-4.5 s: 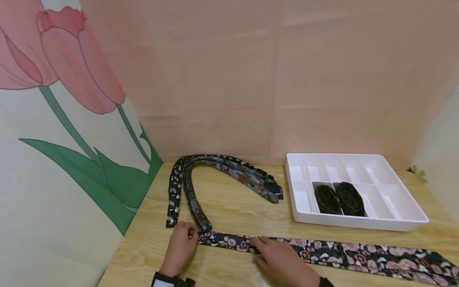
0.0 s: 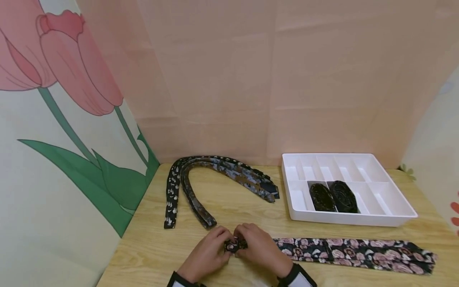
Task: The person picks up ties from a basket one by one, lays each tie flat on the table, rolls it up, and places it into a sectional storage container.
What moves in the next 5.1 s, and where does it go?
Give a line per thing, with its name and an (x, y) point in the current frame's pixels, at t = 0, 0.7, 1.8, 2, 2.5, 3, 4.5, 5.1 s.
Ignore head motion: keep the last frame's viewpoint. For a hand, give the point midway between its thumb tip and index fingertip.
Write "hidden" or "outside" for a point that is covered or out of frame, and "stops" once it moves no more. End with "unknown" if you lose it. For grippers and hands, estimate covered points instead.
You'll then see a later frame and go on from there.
black tie with pink pattern: (330, 251) (329, 251) (324, 253) (325, 254) (320, 253) (316, 252) (309, 253) (307, 252)
left hand: (245, 247) (248, 246) (253, 251) (252, 250) (254, 250) (256, 252) (259, 253) (262, 252)
right hand: (246, 246) (248, 248) (252, 252) (253, 252) (253, 251) (254, 252) (257, 253) (262, 253)

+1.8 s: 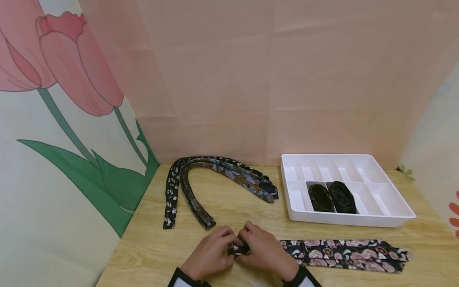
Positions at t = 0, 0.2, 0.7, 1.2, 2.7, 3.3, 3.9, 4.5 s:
black tie with pink pattern: (323, 254) (323, 254) (318, 253) (314, 253) (307, 253) (305, 253) (306, 252) (255, 254)
left hand: (251, 251) (251, 251) (253, 250) (255, 252) (257, 254) (261, 252) (264, 253) (267, 253)
right hand: (250, 252) (252, 252) (252, 251) (253, 252) (256, 253) (261, 253) (264, 253) (266, 254)

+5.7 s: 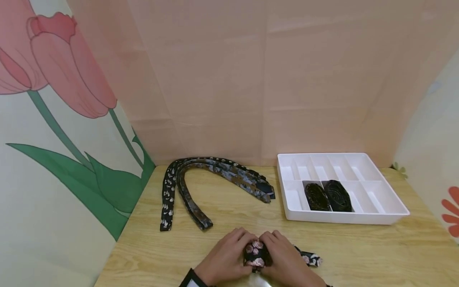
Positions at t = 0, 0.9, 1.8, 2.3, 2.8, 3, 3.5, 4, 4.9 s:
black tie with pink pattern: (256, 254) (260, 255) (263, 258) (262, 260) (262, 261) (260, 261) (264, 260) (265, 258) (261, 248)
left hand: (268, 254) (269, 258) (275, 259) (276, 259) (276, 261) (276, 262) (274, 254) (280, 258) (276, 250)
right hand: (268, 257) (271, 256) (274, 257) (274, 259) (272, 262) (272, 262) (275, 264) (275, 262) (277, 249)

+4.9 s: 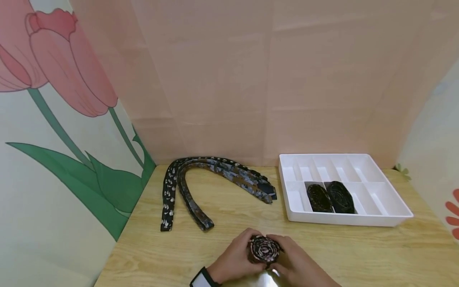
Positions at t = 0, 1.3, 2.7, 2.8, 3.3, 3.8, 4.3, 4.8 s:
black tie with pink pattern: (263, 250) (279, 229) (297, 192) (297, 192) (297, 195) (297, 196) (294, 194) (299, 198)
left hand: (278, 251) (268, 226) (302, 203) (302, 204) (301, 204) (300, 206) (272, 207) (219, 202)
right hand: (279, 251) (288, 231) (310, 193) (310, 194) (311, 198) (310, 200) (297, 189) (273, 188)

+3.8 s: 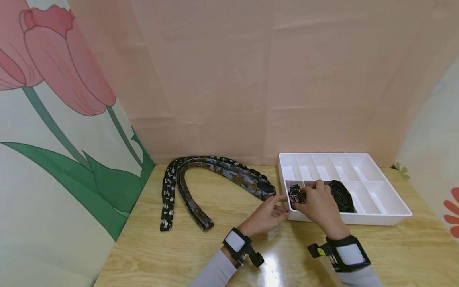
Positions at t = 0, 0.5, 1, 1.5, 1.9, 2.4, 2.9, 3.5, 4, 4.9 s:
brown and blue floral tie: (209, 163) (209, 163) (209, 163) (210, 164) (214, 169) (232, 185) (257, 219) (282, 235) (282, 236) (288, 236)
left hand: (300, 205) (272, 206) (219, 202) (209, 211) (205, 218) (201, 218) (185, 214) (186, 217) (180, 222) (193, 223)
right hand: (310, 199) (297, 189) (273, 188) (275, 199) (278, 208) (310, 231) (376, 245) (415, 241) (344, 242) (249, 239)

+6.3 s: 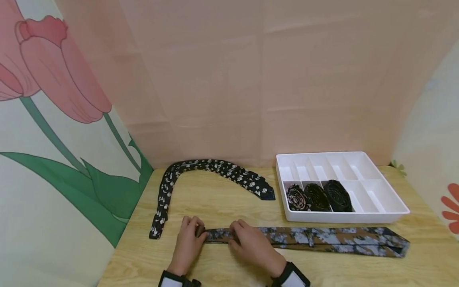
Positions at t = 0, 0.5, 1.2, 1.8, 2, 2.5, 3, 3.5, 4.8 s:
brown and blue floral tie: (298, 238) (301, 238) (305, 238) (305, 239) (306, 239) (306, 241) (307, 241) (305, 243) (302, 245)
left hand: (218, 229) (218, 234) (221, 236) (231, 238) (235, 239) (239, 239) (242, 237) (246, 239) (250, 241)
right hand: (240, 238) (224, 237) (227, 238) (231, 238) (233, 239) (238, 238) (244, 237) (245, 237) (249, 239)

